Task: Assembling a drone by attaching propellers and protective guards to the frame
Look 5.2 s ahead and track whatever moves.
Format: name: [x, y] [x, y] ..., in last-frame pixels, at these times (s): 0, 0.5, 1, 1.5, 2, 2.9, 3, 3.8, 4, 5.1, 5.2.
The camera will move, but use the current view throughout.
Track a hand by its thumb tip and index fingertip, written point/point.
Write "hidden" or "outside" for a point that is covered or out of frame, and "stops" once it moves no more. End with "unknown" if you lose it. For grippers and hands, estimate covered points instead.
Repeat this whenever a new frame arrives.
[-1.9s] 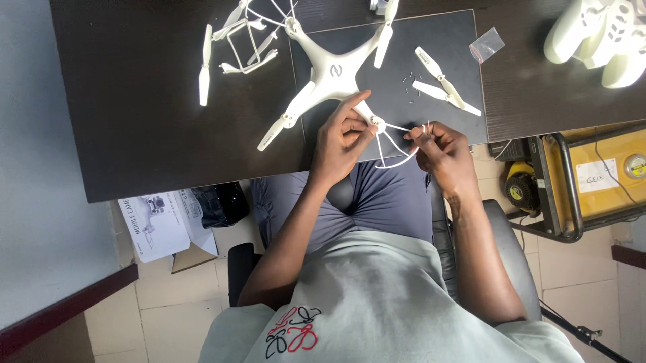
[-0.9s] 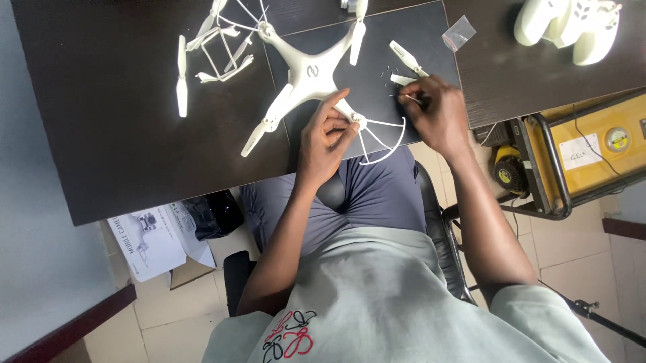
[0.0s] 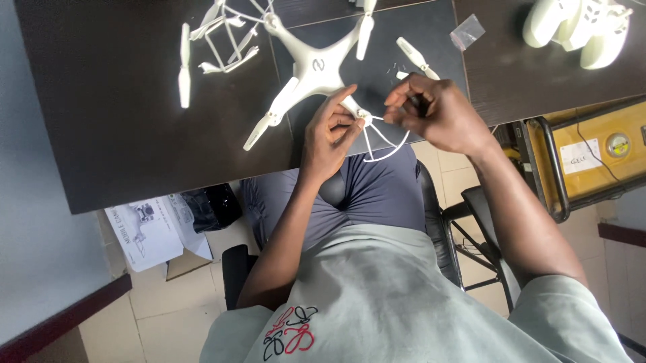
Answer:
small black screwdriver: [418, 104] [417, 88] [406, 91] [404, 121] hidden hidden hidden [378, 132] [379, 130] [377, 118] [378, 119]
tiny metal screw: [385, 117] [375, 112] [368, 113] hidden hidden hidden hidden hidden hidden hidden hidden
left hand: [363, 122]/[355, 90] [364, 121]/[363, 105] [367, 119]/[366, 116] [357, 112]/[356, 109] [357, 115]/[358, 114] [361, 124]/[356, 97] stops
right hand: [386, 121]/[389, 108] [384, 107]/[390, 94] [371, 114]/[382, 99] [389, 116]/[381, 112] [406, 90]/[386, 87] [370, 125]/[373, 120] [367, 125]/[372, 121] [363, 127]/[370, 123] [367, 127]/[372, 121] [370, 128]/[369, 122] [369, 130]/[367, 124]

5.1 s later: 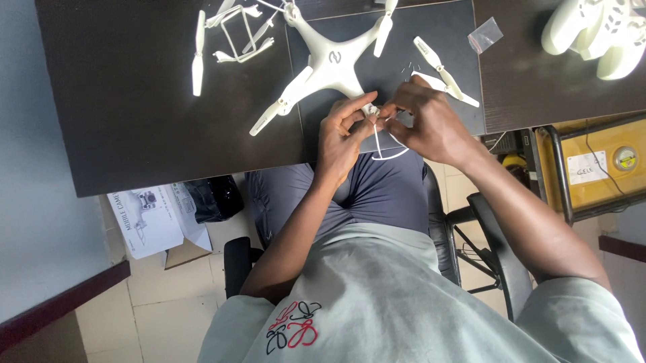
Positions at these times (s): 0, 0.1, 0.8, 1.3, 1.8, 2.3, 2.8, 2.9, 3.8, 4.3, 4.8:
small black screwdriver: [393, 115] [394, 117] [404, 113] [403, 110] [405, 106] [412, 101] [414, 100] [414, 99] [411, 101] [414, 107] [409, 106]
right hand: [385, 125]/[385, 119] [383, 127]/[383, 121] [397, 123]/[386, 119] [393, 117]/[386, 111] [388, 116]/[386, 112] [385, 109]/[384, 103] [387, 107]/[388, 99] [386, 108]/[387, 103] [383, 115]/[385, 103] [385, 115]/[388, 104] [383, 118]/[391, 111]

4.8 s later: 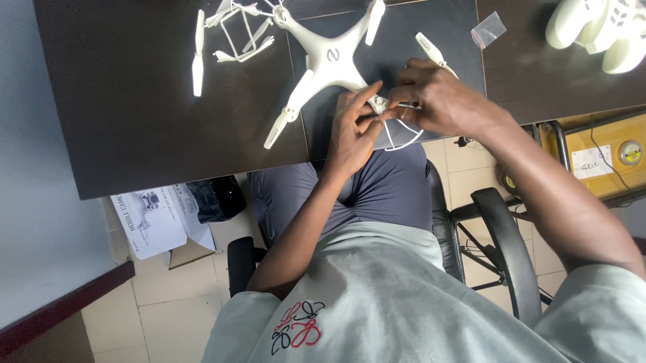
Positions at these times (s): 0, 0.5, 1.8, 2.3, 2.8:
small black screwdriver: [412, 105] [413, 96] [440, 105] [420, 117] [423, 114]
left hand: [378, 121]/[382, 84] [378, 118]/[382, 84] [367, 123]/[375, 97] [366, 126]/[373, 98] [386, 102]/[400, 93]
right hand: [386, 117]/[394, 110] [389, 118]/[398, 108] [436, 103]/[441, 98] [419, 117]/[417, 112] [418, 113]/[416, 108]

